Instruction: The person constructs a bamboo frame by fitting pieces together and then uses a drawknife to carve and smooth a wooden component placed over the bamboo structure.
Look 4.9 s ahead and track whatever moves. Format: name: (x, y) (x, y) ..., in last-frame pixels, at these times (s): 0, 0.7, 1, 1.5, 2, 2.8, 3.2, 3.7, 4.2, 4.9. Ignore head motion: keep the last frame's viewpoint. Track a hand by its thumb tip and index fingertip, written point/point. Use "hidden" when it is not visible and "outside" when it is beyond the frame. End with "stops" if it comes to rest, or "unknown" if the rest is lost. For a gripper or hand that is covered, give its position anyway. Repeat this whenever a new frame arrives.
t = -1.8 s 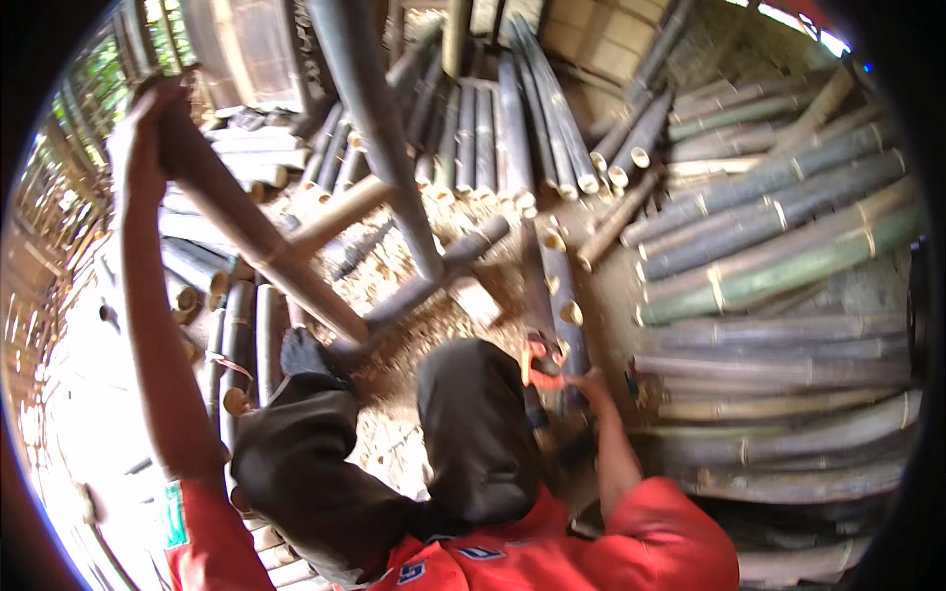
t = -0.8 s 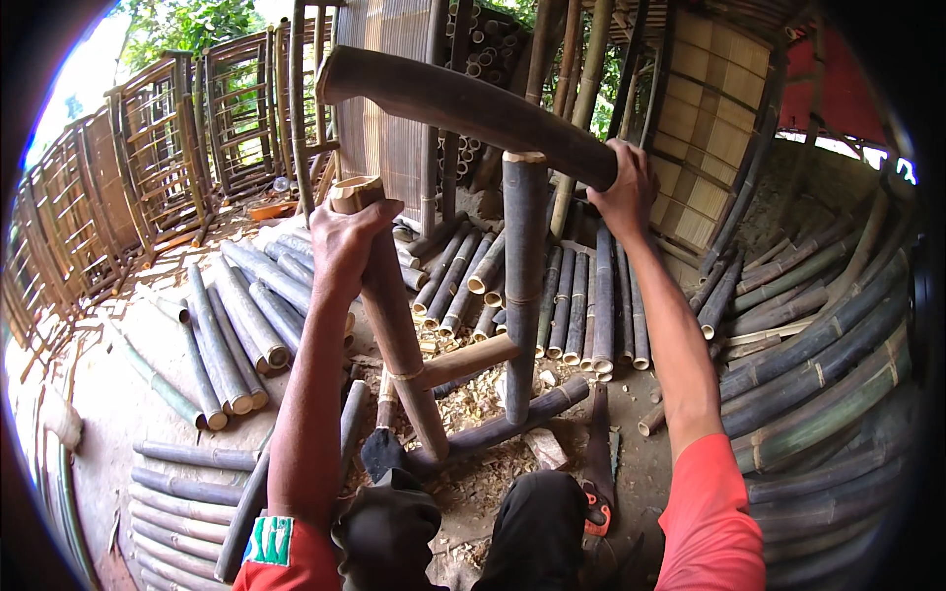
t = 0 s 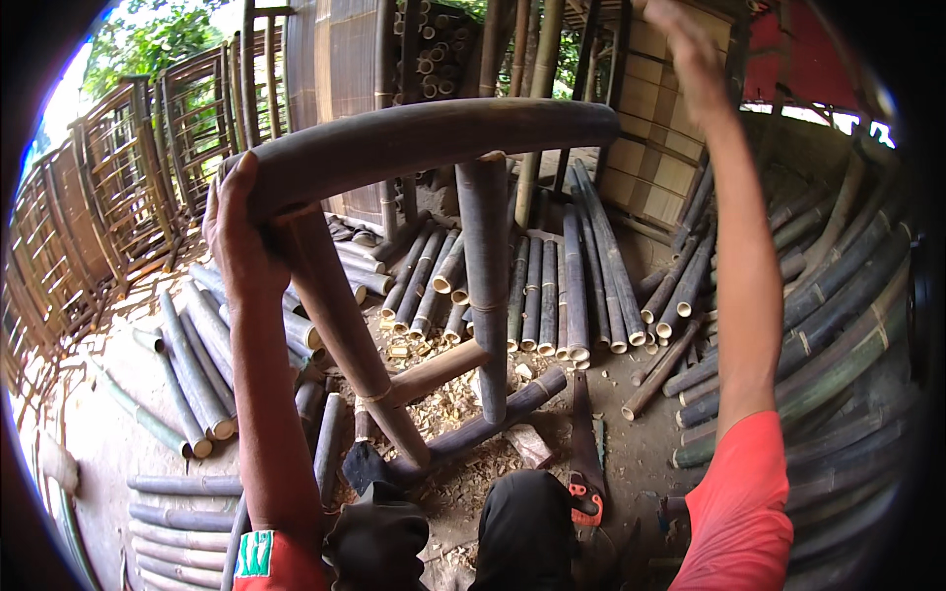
bamboo frame with short crossbar: (436, 372) (410, 376) (407, 374) (404, 372) (403, 384) (419, 386) (404, 389) (410, 393) (397, 398) (395, 392)
dark bamboo post with cut holes: (429, 136) (405, 147) (392, 148) (406, 136) (406, 146) (428, 153) (415, 143) (418, 147) (426, 142) (421, 159)
pale wooden log mallet: hidden hidden hidden hidden hidden hidden hidden (540, 484) outside (534, 103)
left hand: (242, 164)/(251, 158) (247, 163)/(256, 155) (245, 156)/(252, 156) (259, 147)/(271, 150) (320, 232)/(256, 169) (332, 238)/(267, 167) (256, 168)/(270, 165) (270, 190)/(277, 173) (278, 187)/(279, 172) (277, 210)/(278, 195)
right hand: (658, 18)/outside (436, 89)/(459, 109) (415, 115)/(433, 122) (406, 81)/(449, 110) (412, 87)/(446, 104) (411, 108)/(432, 117) (551, 474)/(564, 461) (556, 549)/(573, 514) outside (501, 124)/(479, 68)

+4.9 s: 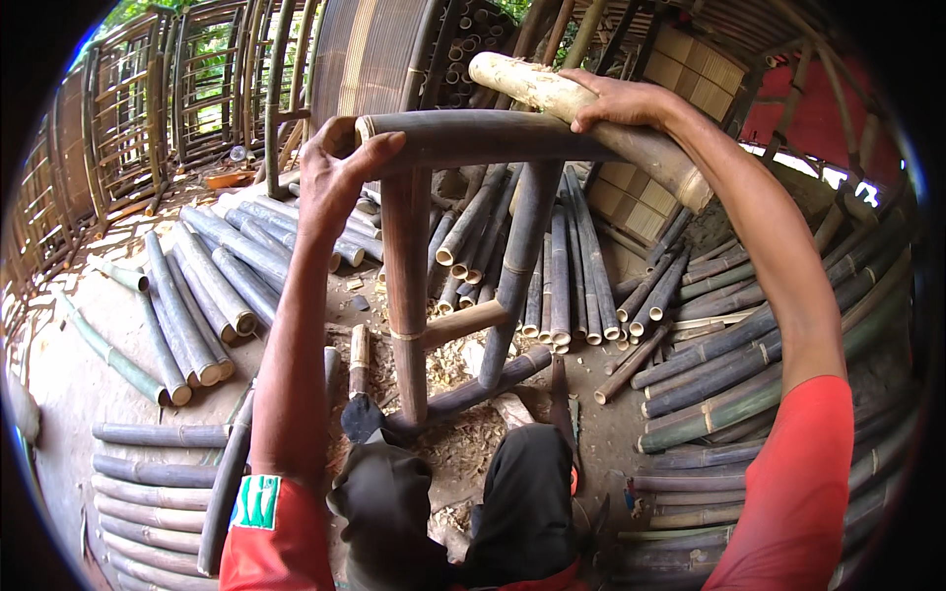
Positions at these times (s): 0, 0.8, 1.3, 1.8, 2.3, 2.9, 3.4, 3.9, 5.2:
bamboo frame with short crossbar: (464, 322) (465, 322) (485, 320) (474, 317) (478, 319) (469, 319) (474, 323) (470, 329) (453, 307)
pale wooden log mallet: (599, 115) (564, 69) (623, 66) (623, 88) (624, 94) (566, 90) (585, 373) hidden (522, 492)
left hand: (398, 140)/(382, 130) (401, 138)/(381, 130) (399, 138)/(389, 128) (382, 138)/(374, 132) (385, 136)/(378, 132) (394, 139)/(381, 130) (396, 133)/(389, 133) (403, 133)/(391, 136) (413, 285)/(406, 284)
right hand: (574, 126)/(557, 75) (544, 81)/(526, 34) (572, 50)/outside (588, 64)/(576, 21) (593, 91)/(577, 41) (545, 114)/(514, 41) (558, 433)/(596, 390) (521, 388)/(544, 362) (608, 489)/(612, 479)

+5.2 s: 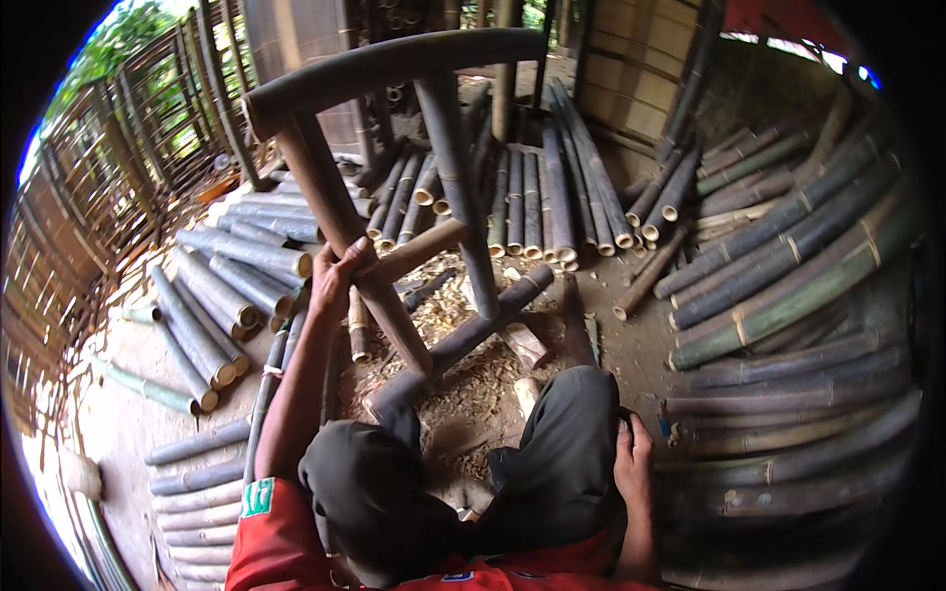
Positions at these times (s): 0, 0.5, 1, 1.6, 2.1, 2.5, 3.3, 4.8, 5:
bamboo frame with short crossbar: (414, 251) (462, 223) (514, 201) (534, 266) (540, 245) (533, 248) (544, 259) (342, 86) (339, 100)
dark bamboo post with cut holes: (396, 62) (358, 86) (345, 138) (372, 244) (404, 229) (416, 240) (386, 242) hidden hidden
left hand: (362, 241)/(363, 241) (473, 156)/(467, 162) (470, 122)/(475, 125) (534, 203)/(534, 209) (553, 407)/(567, 379) (550, 396)/(559, 367) (518, 252)/(514, 255) (347, 42)/(338, 33) (346, 78)/(344, 72)
right hand: (621, 427)/(627, 414) (652, 407)/(689, 363) (741, 261)/(786, 253) (732, 211)/(742, 193) (714, 163)/(719, 173) (716, 165)/(726, 183) (728, 192)/(728, 191) (507, 200)/(518, 186) (467, 189)/(485, 176)

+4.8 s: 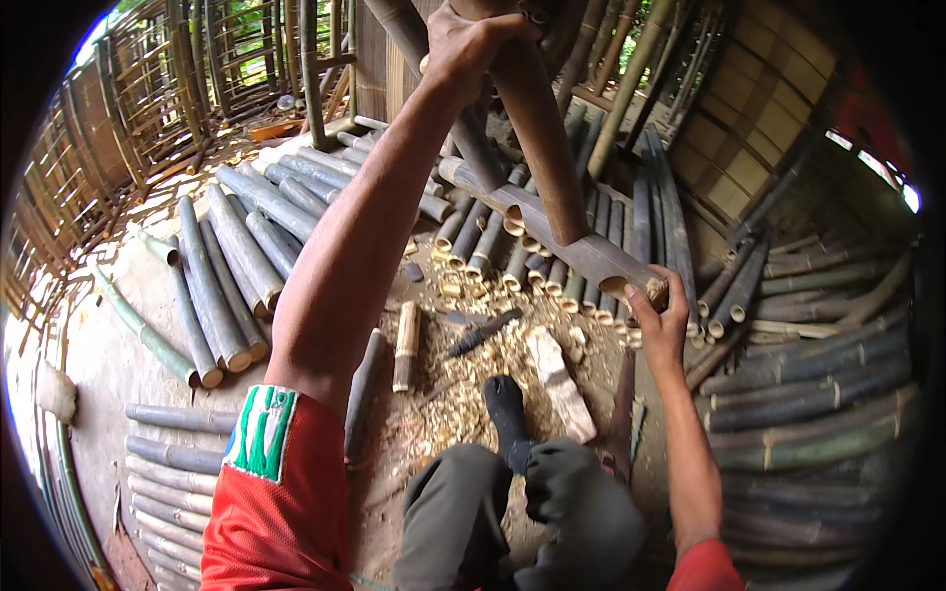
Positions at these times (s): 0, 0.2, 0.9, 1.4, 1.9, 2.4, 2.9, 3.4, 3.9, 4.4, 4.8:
bamboo frame with short crossbar: (470, 66) (449, 80) (455, 91) (393, 85) (357, 105) (377, 98) (395, 94) stops
dark bamboo post with cut holes: hidden hidden (408, 49) (344, 70) (311, 99) (329, 95) (340, 99) (340, 99) (340, 99) hidden hidden
left hand: (524, 18)/outside (479, 59)/(478, 51) (474, 146)/(446, 131) (416, 329)/(401, 304) (411, 331)/(399, 312) (415, 330)/(403, 312) (416, 332)/(402, 313) (414, 329)/(401, 308) (525, 362)/(522, 351) (497, 425)/(500, 416) (477, 460)/(474, 441)
right hand: (633, 289)/(645, 272) (585, 251)/(605, 239) (556, 181)/(566, 187) (498, 63)/(522, 67) (418, 40)/(442, 25) (464, 52)/(476, 34) (453, 91)/(442, 66) (499, 370)/(493, 384) (769, 511)/(681, 560) unknown

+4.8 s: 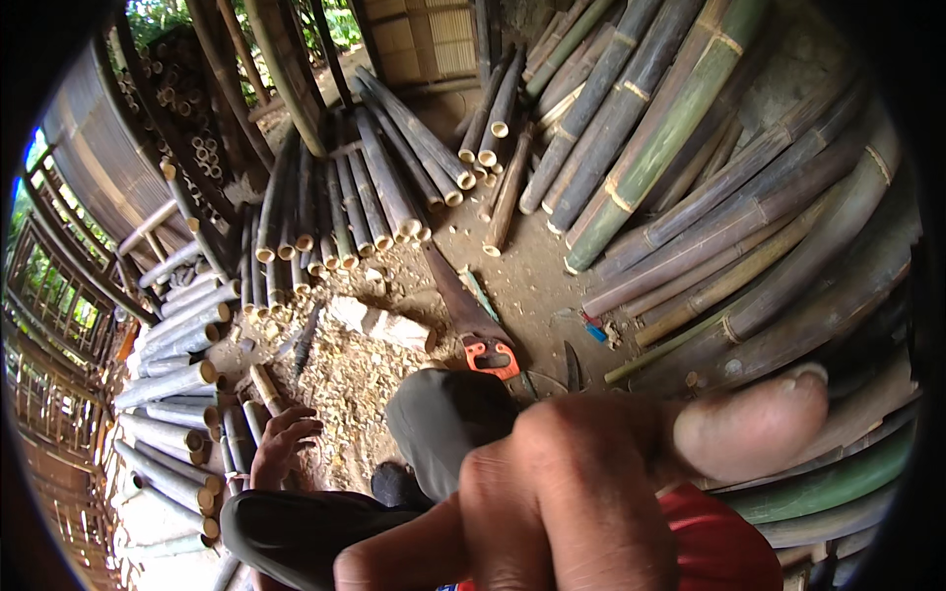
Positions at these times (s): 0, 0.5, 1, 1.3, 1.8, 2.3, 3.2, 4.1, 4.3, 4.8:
long plain gray bamboo pole: (253, 521) (253, 521) (253, 521) (262, 535) outside (219, 447) (355, 353) (345, 354) stops
rough pale wooden block: (383, 325) (383, 325) (383, 325) (383, 325) (383, 325) (377, 322) (379, 361) (365, 365) stops
left hand: (308, 429)/(312, 418) (362, 406)/(365, 396) (297, 522)/(274, 516) (277, 563)/(268, 563) outside (230, 466)/(226, 458) (386, 376)/(376, 375) (380, 567)/(378, 572) (389, 576)/(387, 581) (391, 565)/(390, 570)
right hand: (720, 474)/(613, 536) (473, 375)/(475, 371) (537, 420)/(541, 416) (527, 422)/(532, 417) (523, 413)/(528, 407) (427, 344)/(428, 324) (426, 345)/(401, 327) (544, 458)/(553, 463) (551, 470)/(561, 474) (553, 464)/(565, 463)

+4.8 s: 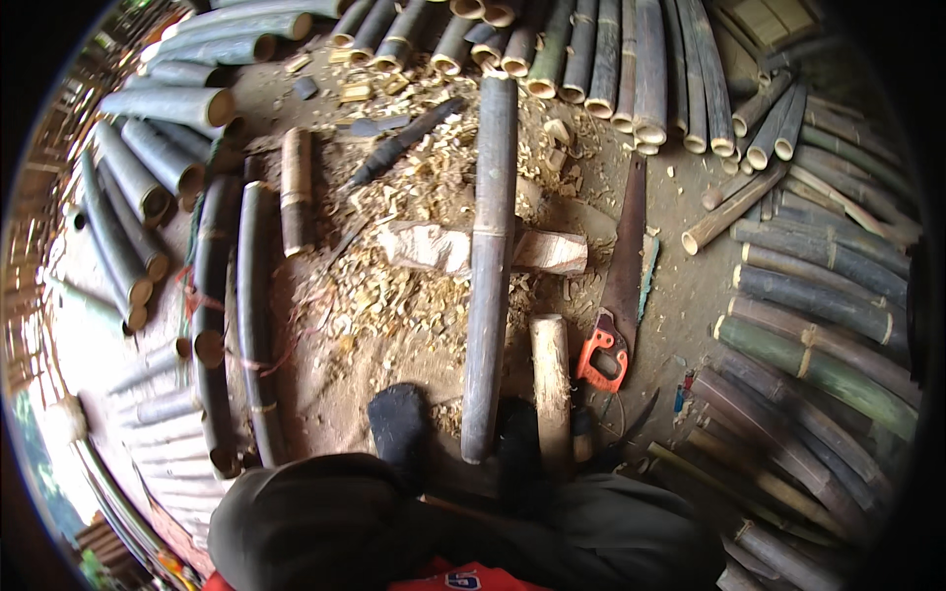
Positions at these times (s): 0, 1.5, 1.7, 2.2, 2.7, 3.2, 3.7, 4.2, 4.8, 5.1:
knife with black wrapped handle: (402, 143) (582, 270) (569, 287) (561, 298) (571, 267) (559, 240) (671, 415) (635, 382) hidden hidden
short tan bamboo tube: (297, 192) (292, 172) (272, 173) (366, 268) (542, 353) (537, 320) (525, 294) (522, 283) (534, 313) (532, 312)
left hand: (339, 464)/(333, 466) (322, 207)/(281, 186) (297, 206)/(280, 201) (355, 232)/(371, 210) (584, 398)/(609, 337) (590, 360)/(599, 291) (554, 308)/(550, 244) (545, 304)/(543, 240) (601, 359)/(612, 286) (591, 351)/(612, 290)
right hand: (560, 478)/(565, 478) (555, 275)/(537, 281) (572, 299)/(532, 304) (539, 318)/(529, 310) (517, 339)/(525, 319) (559, 296)/(554, 292) (677, 451)/(658, 422) (639, 415)/(624, 392) (571, 283)/(572, 269) (565, 292)/(569, 269)

